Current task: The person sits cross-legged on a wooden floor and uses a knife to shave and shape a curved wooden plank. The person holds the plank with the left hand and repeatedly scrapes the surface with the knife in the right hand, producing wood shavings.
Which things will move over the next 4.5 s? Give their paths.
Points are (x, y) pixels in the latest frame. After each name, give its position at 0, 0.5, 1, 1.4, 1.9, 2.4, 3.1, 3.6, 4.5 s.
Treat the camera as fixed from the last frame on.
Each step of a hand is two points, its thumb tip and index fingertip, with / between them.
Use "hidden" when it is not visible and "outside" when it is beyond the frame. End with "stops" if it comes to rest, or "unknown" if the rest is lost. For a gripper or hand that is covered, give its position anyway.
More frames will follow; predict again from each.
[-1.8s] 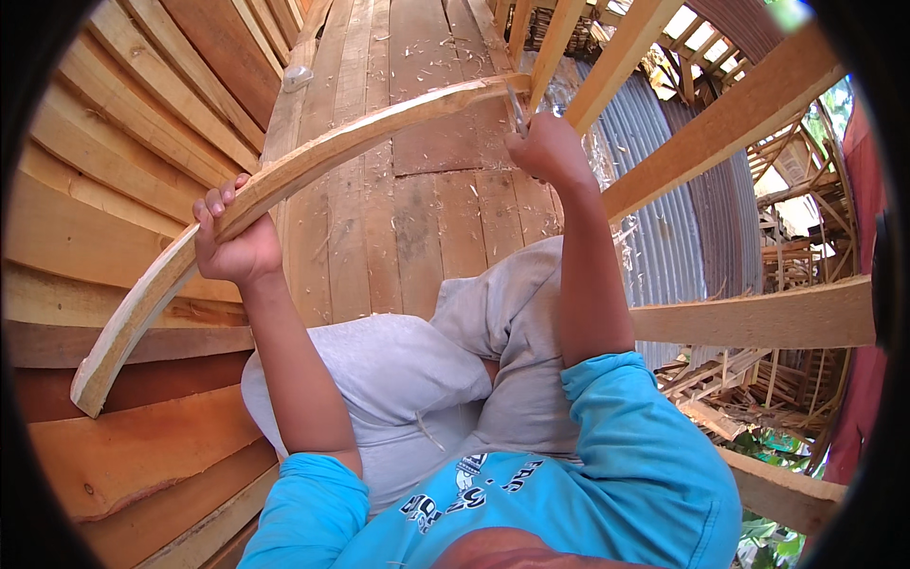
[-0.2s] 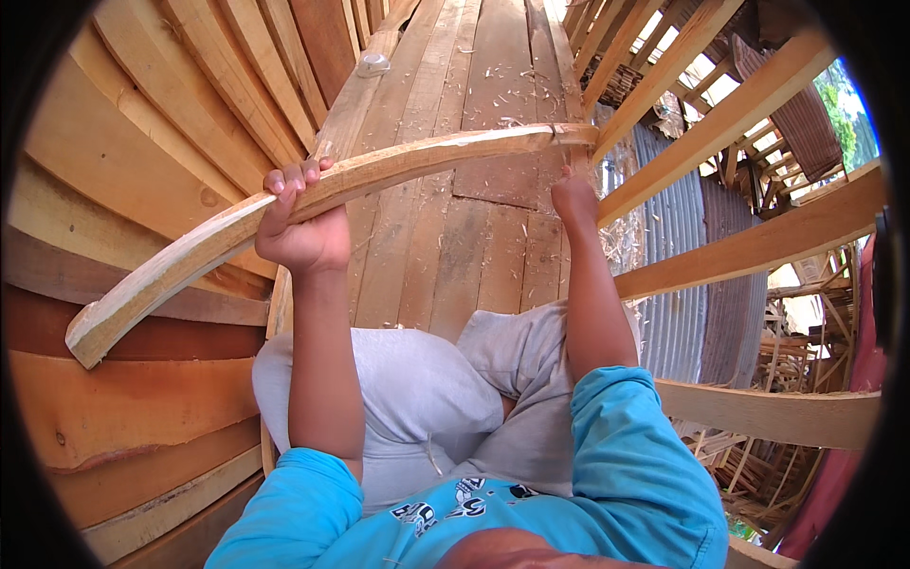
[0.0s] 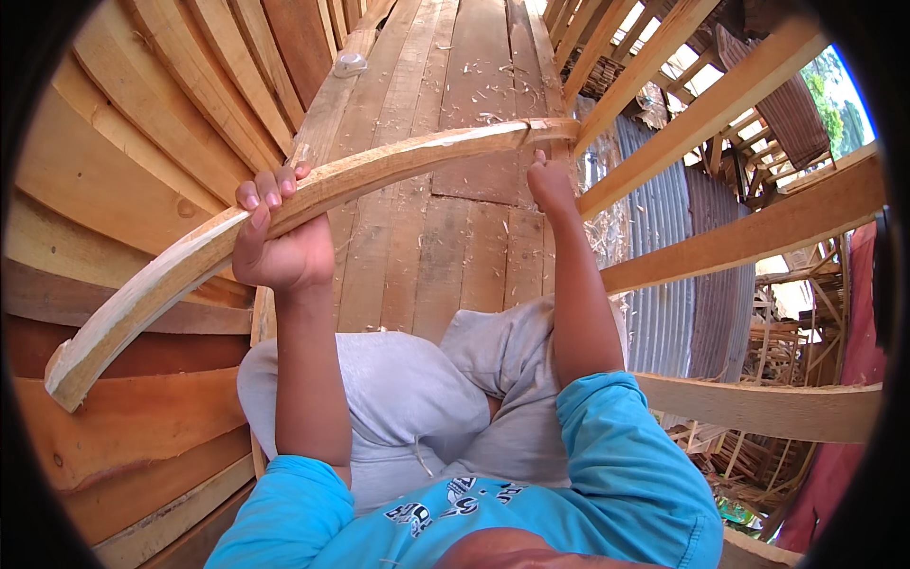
curved wooden plank: (334, 182) (357, 180) (349, 190) (353, 182) (362, 187) (355, 176) (364, 182) (352, 185) (350, 188)
metal knife: (533, 139) (478, 134) (407, 147) (446, 137) (514, 129) (526, 126) (520, 126) (500, 128) (490, 126)
left hand: (261, 213)/(250, 214) (243, 227)/(236, 230) (249, 216)/(248, 226) (247, 218)/(245, 226) (258, 260)/(244, 256) (235, 208)/(242, 204) (249, 243)/(255, 241) stops
right hand: (538, 153)/(535, 171) (498, 150)/(487, 170) (463, 151)/(464, 181) (493, 145)/(490, 175) (537, 139)/(533, 168) (529, 136)/(531, 165) (515, 138)/(513, 158) (508, 145)/(511, 170) (500, 140)/(499, 167)

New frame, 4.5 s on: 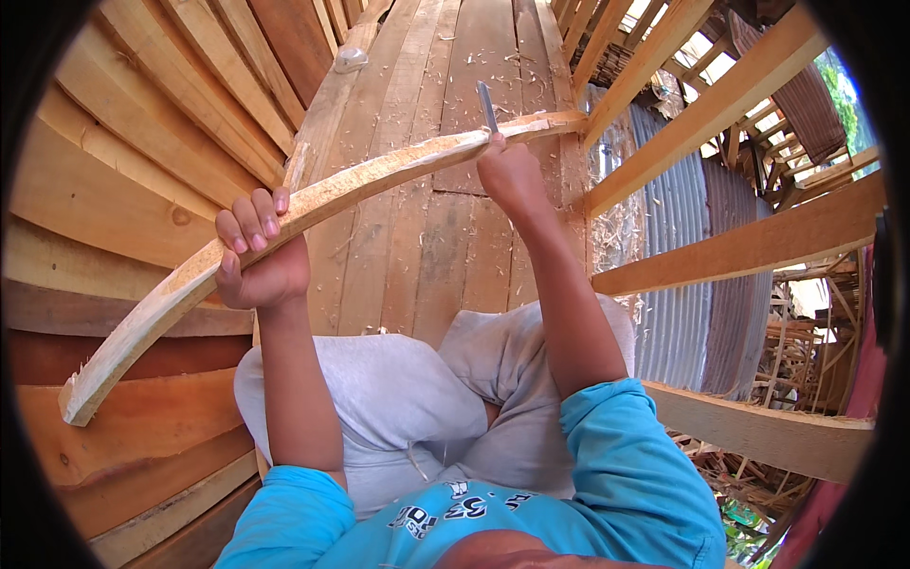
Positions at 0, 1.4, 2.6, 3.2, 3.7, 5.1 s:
metal knife: (491, 118) (489, 124) (461, 127) (492, 122) (525, 124) (479, 116)
right hand: (502, 133)/(502, 161) (509, 145)/(513, 167) (489, 146)/(493, 167) (495, 140)/(497, 167) (522, 139)/(520, 164) (499, 138)/(498, 162)

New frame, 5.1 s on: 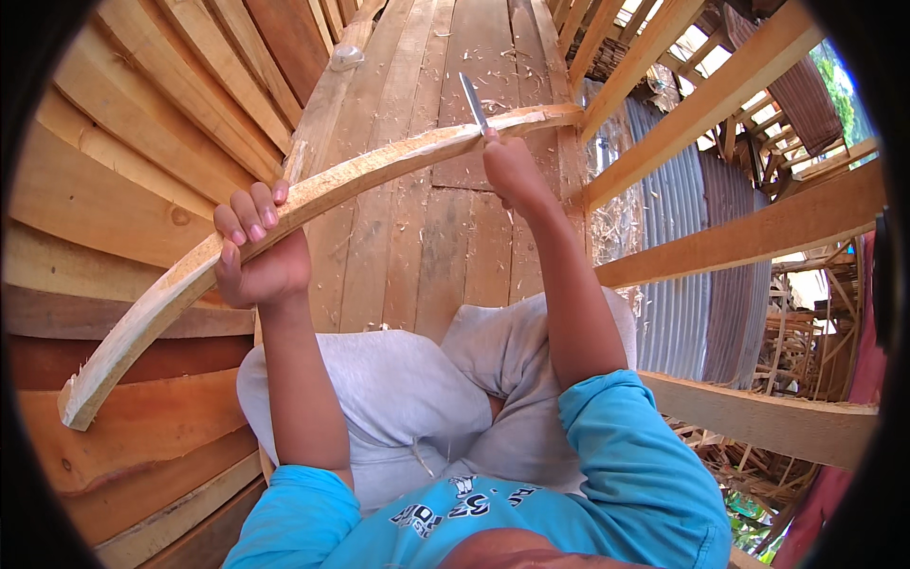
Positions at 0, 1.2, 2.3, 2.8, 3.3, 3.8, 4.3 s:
metal knife: (479, 114) (473, 114) (466, 113) (462, 110) (478, 121) (659, 104) (505, 122)
right hand: (500, 135)/(498, 159) (491, 143)/(490, 163) (478, 126)/(494, 165) (473, 121)/(499, 161) (480, 116)/(508, 158) (643, 125)/(643, 150) (520, 137)/(519, 146)

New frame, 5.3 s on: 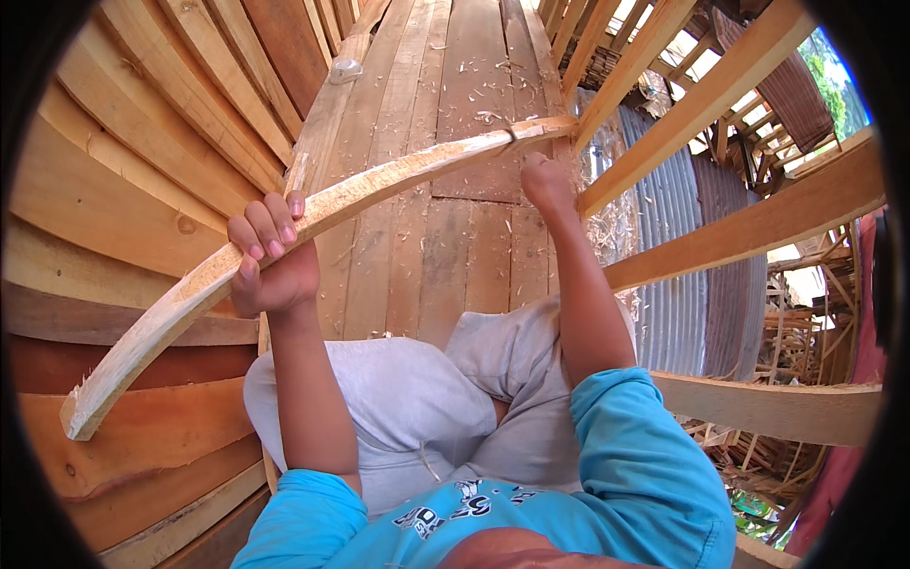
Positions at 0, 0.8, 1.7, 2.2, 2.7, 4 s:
metal knife: (513, 138) (394, 164) (502, 138) (451, 138) (491, 139) (458, 141)
left hand: (248, 268)/(253, 259) (243, 272)/(247, 268) (231, 287)/(232, 275) (242, 279)/(245, 261) (256, 264)/(256, 256) (263, 243)/(264, 243)
right hand: (535, 154)/(530, 173) (446, 166)/(448, 195) (526, 149)/(519, 179) (482, 146)/(481, 180) (510, 154)/(509, 170) (501, 154)/(499, 171)

